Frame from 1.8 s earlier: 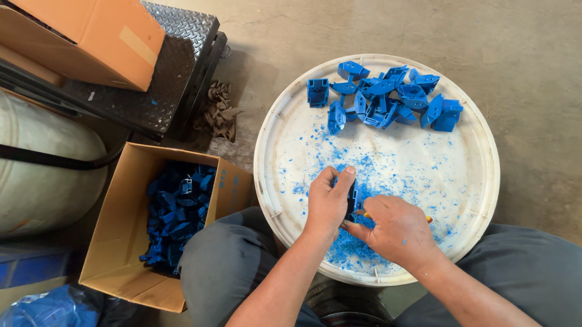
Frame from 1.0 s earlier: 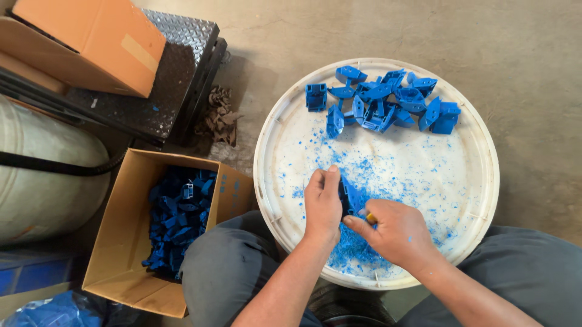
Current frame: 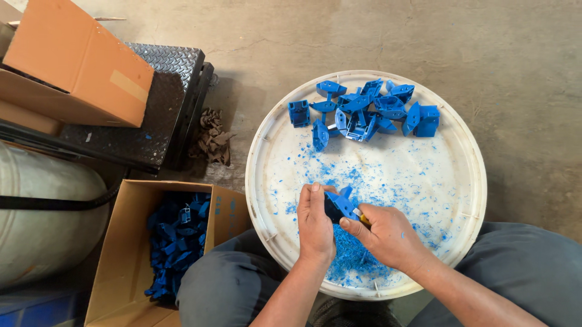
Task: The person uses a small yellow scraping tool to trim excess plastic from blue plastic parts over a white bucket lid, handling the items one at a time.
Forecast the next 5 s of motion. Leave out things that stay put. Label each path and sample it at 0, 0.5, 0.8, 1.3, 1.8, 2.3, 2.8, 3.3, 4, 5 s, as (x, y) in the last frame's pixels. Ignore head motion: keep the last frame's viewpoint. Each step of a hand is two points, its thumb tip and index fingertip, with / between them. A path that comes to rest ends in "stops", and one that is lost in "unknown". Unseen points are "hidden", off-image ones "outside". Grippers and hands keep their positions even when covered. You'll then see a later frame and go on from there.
blue plastic part: (340, 206) (337, 210) (345, 218) (344, 214) (342, 213) (345, 218) (337, 210) (333, 209) (341, 208) (341, 213)
yellow utility knife: (363, 217) (360, 211) (359, 207) (361, 214) (376, 216) (375, 219) (361, 244) (367, 240) (362, 217) (361, 236)
left hand: (314, 185)/(329, 194) (316, 182)/(326, 197) (336, 186)/(338, 200) (335, 183)/(336, 198) (337, 180)/(338, 198) (344, 185)/(342, 201) (323, 185)/(326, 197) (316, 181)/(321, 195) (323, 181)/(328, 196) (328, 182)/(332, 197)
right hand: (342, 223)/(367, 229) (365, 201)/(363, 215) (358, 206)/(365, 206) (360, 215)/(363, 216) (360, 217)/(372, 211) (355, 223)/(368, 214) (355, 230)/(360, 239) (353, 250)/(341, 222) (338, 240)/(354, 216) (340, 246)/(367, 241)

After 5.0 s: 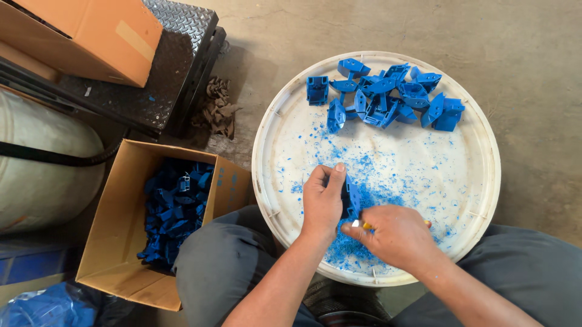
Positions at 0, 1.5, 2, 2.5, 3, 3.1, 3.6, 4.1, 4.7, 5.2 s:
yellow utility knife: (367, 225) (375, 213) (390, 209) (386, 207) (387, 207) (388, 206) (386, 207) (374, 218) (401, 226) (405, 228)
left hand: (341, 167)/(342, 183) (338, 171)/(339, 191) (328, 169)/(338, 182) (326, 170)/(344, 183) (320, 170)/(347, 180) (320, 170)/(350, 178) (318, 168)/(348, 178) (345, 167)/(341, 186) (362, 176)/(341, 191) (362, 176)/(338, 193)
right hand: (345, 233)/(372, 231) (355, 221)/(378, 218) (370, 222)/(388, 208) (355, 224)/(372, 192) (364, 223)/(371, 204) (364, 220)/(372, 203) (367, 217)/(369, 205) (352, 234)/(373, 219) (355, 234)/(375, 226) (353, 238)/(371, 234)

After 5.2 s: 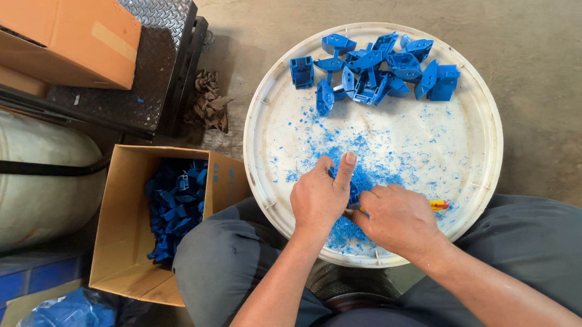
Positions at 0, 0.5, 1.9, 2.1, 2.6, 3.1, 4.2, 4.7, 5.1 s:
blue plastic part: (352, 192) (348, 188) (341, 175) (342, 177) (341, 179) (339, 179) stops
yellow utility knife: (405, 206) (383, 192) (352, 192) (354, 192) (352, 191) (354, 205) (349, 203) (353, 196) (357, 199)
left hand: (353, 157)/(334, 176) (338, 152)/(332, 176) (334, 160)/(330, 162) (336, 161)/(332, 164) (332, 164)/(328, 166) (329, 163)/(325, 166) (328, 163)/(324, 167) (324, 161)/(322, 164) (323, 161)/(321, 163)
right hand: (352, 221)/(370, 215) (366, 202)/(381, 200) (355, 202)/(352, 196) (355, 202)/(353, 194) (353, 203)/(348, 193) (357, 217)/(356, 217) (350, 216)/(357, 215) (351, 207)/(345, 190) (352, 213)/(350, 202)

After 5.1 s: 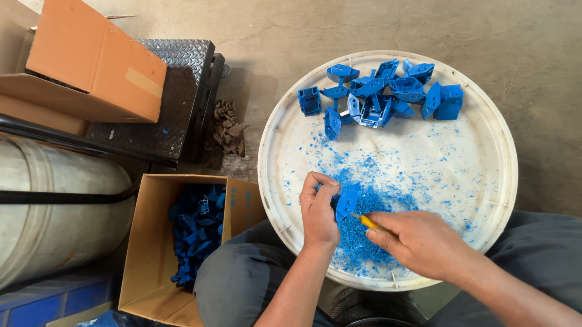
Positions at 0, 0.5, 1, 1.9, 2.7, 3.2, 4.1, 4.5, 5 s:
blue plastic part: (346, 201) (347, 201) (345, 199) (353, 194) (344, 199) (348, 198) (346, 197) (349, 197) (365, 219)
yellow utility knife: (368, 222) (363, 222) (363, 218) (380, 199) (362, 212) (363, 212) (360, 216) (374, 210) (448, 218)
left hand: (333, 184)/(331, 187) (335, 184)/(333, 186) (330, 182)/(329, 186) (343, 183)/(344, 178) (335, 186)/(333, 192) (337, 185)/(333, 193) (334, 185)/(331, 195) (337, 186)/(334, 196) (362, 201)/(357, 202)
right hand: (364, 236)/(362, 224) (361, 233)/(356, 219) (361, 229)/(362, 221) (383, 203)/(380, 219) (366, 222)/(368, 225) (366, 223)/(360, 207) (365, 228)/(358, 213) (378, 224)/(380, 218) (440, 238)/(425, 220)

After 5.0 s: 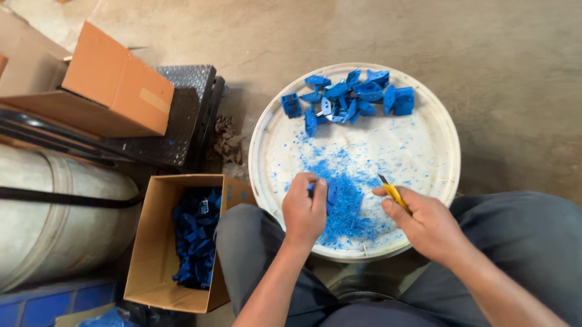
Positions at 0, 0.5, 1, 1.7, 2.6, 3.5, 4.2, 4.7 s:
blue plastic part: (327, 193) (353, 217) (323, 217) (331, 230) stops
yellow utility knife: (393, 193) (383, 219) (378, 214) (353, 239) (348, 234) stops
left hand: (324, 179)/(321, 181) (338, 207)/(346, 196) (340, 239)/(331, 207) (341, 255)/(342, 222) (346, 247)/(341, 221) (355, 239)/(340, 217) (348, 242)/(339, 216) (347, 247)/(339, 220)
right hand: (386, 207)/(378, 197) (368, 215)/(374, 225) (377, 220)/(363, 214) (355, 246)/(359, 235) (359, 241)/(354, 228) (365, 240)/(355, 225) (358, 236)/(356, 228) (354, 239)/(356, 231)

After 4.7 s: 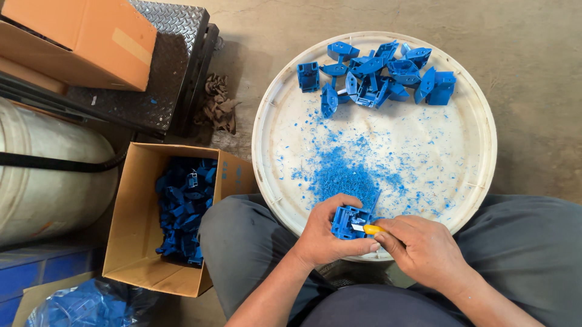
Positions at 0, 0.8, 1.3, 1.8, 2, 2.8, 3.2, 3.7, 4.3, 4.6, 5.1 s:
yellow utility knife: (372, 229) (370, 228) (368, 228) (369, 222) (373, 223) (374, 225) (374, 223) (373, 223) (367, 219) stops
left hand: (373, 248)/(362, 214) (373, 246)/(362, 213) (373, 244)/(360, 217) (377, 236)/(361, 210) (367, 233)/(356, 207) (364, 235)/(361, 210) (364, 235)/(361, 210) (364, 234)/(361, 209) (375, 236)/(360, 211) (378, 233)/(358, 208) (381, 236)/(356, 204)
right hand: (378, 236)/(378, 226) (377, 235)/(376, 223) (377, 237)/(374, 223) (379, 231)/(375, 218) (379, 226)/(379, 228) (379, 227)/(382, 228) (379, 226)/(382, 226) (377, 227)/(381, 228) (383, 231)/(369, 206) (383, 228)/(370, 207) (377, 219)/(383, 231)

